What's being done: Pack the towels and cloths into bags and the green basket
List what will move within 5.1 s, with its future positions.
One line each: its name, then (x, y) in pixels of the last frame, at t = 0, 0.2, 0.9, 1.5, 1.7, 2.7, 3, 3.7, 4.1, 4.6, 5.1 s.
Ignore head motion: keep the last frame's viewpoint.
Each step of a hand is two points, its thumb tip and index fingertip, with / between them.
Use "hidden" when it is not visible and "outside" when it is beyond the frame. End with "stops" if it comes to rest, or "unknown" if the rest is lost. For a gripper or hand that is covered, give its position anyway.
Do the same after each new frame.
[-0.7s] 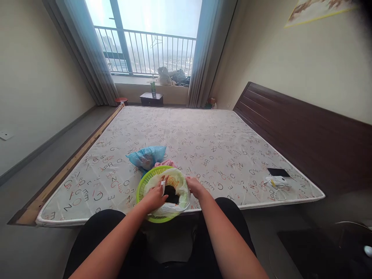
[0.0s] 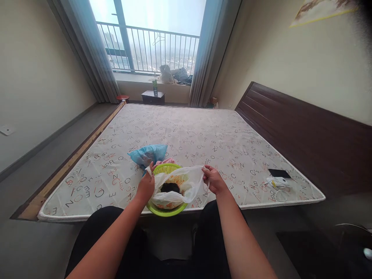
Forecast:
white plastic bag with orange print: (173, 188) (168, 187) (169, 186) (167, 199) (168, 198) (171, 196) stops
left hand: (155, 173)/(153, 162) (141, 168)/(130, 159) (134, 167)/(134, 166) (170, 184)/(166, 197) (173, 187)/(170, 197) (177, 194)/(181, 194) (175, 187)/(179, 187) (179, 191)/(180, 186) (175, 189)/(178, 186) (176, 182)/(172, 190) (175, 182)/(174, 186)
right hand: (202, 168)/(205, 167) (209, 166)/(213, 167) (210, 165)/(219, 157) (169, 189)/(164, 185) (170, 189)/(165, 186) (183, 175)/(181, 173) (183, 173)/(181, 172) (176, 182)/(172, 177) (170, 185)/(167, 183) (175, 179)/(172, 177) (171, 180)/(171, 173)

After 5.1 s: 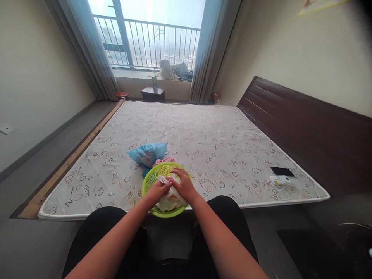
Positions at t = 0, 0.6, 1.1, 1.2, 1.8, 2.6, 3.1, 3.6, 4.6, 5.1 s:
white plastic bag with orange print: (170, 195) (169, 197) (171, 194) (170, 194) (164, 194) (164, 194) (165, 197) (168, 195) (174, 191) (177, 185)
left hand: (174, 182)/(173, 186) (173, 184)/(167, 194) (171, 182)/(170, 183) (171, 181)/(169, 182) (165, 180)/(161, 180) (167, 180)/(162, 180) (169, 188)/(166, 187) (165, 189)/(169, 187) (172, 187)/(177, 188) (168, 186)/(172, 190)
right hand: (170, 180)/(170, 173) (173, 181)/(169, 180) (178, 177)/(177, 178) (176, 178)/(176, 179) (164, 189)/(162, 191) (164, 190)/(161, 189) (170, 182)/(165, 179) (170, 177)/(167, 182) (181, 170)/(182, 173) (208, 161)/(209, 163)

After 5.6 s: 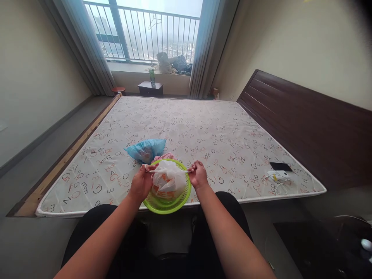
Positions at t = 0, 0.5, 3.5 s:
white plastic bag with orange print: (169, 180) (173, 179) (116, 162)
green plastic basket: (167, 187) (167, 187) (188, 178)
left hand: (147, 165)/(149, 172) (151, 167)/(153, 174) (126, 166)/(108, 160)
right hand: (195, 161)/(197, 164) (209, 162)/(211, 164) (205, 170)/(204, 163)

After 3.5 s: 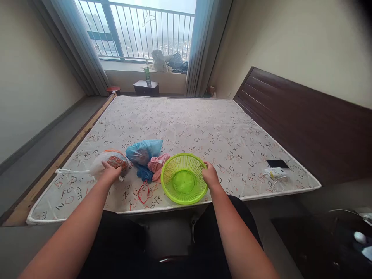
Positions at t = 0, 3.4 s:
green plastic basket: (185, 179) (173, 181)
pink cloth: (158, 165) (173, 176)
left hand: (121, 168)/(102, 163) (157, 161)/(156, 163)
right hand: (202, 170)/(201, 162) (192, 169)/(190, 163)

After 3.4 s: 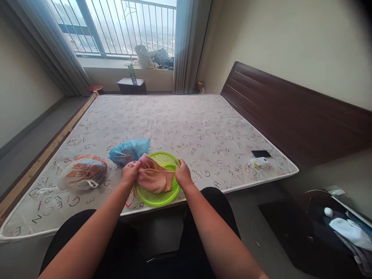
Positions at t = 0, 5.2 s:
green plastic basket: (159, 180) (171, 186)
pink cloth: (154, 175) (164, 180)
left hand: (141, 161)/(141, 163) (154, 186)/(159, 174)
right hand: (177, 166)/(175, 160) (169, 168)/(168, 176)

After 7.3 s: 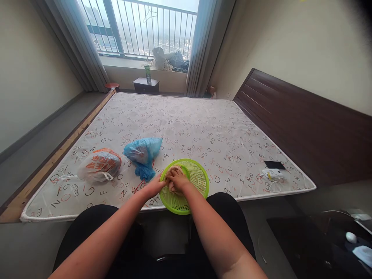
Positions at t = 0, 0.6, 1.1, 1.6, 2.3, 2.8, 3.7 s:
right hand: (173, 188)/(167, 178) (176, 189)/(172, 172) (177, 182)/(181, 173) (175, 171)/(176, 172) (170, 187)/(165, 179) (169, 183)/(167, 176) unknown

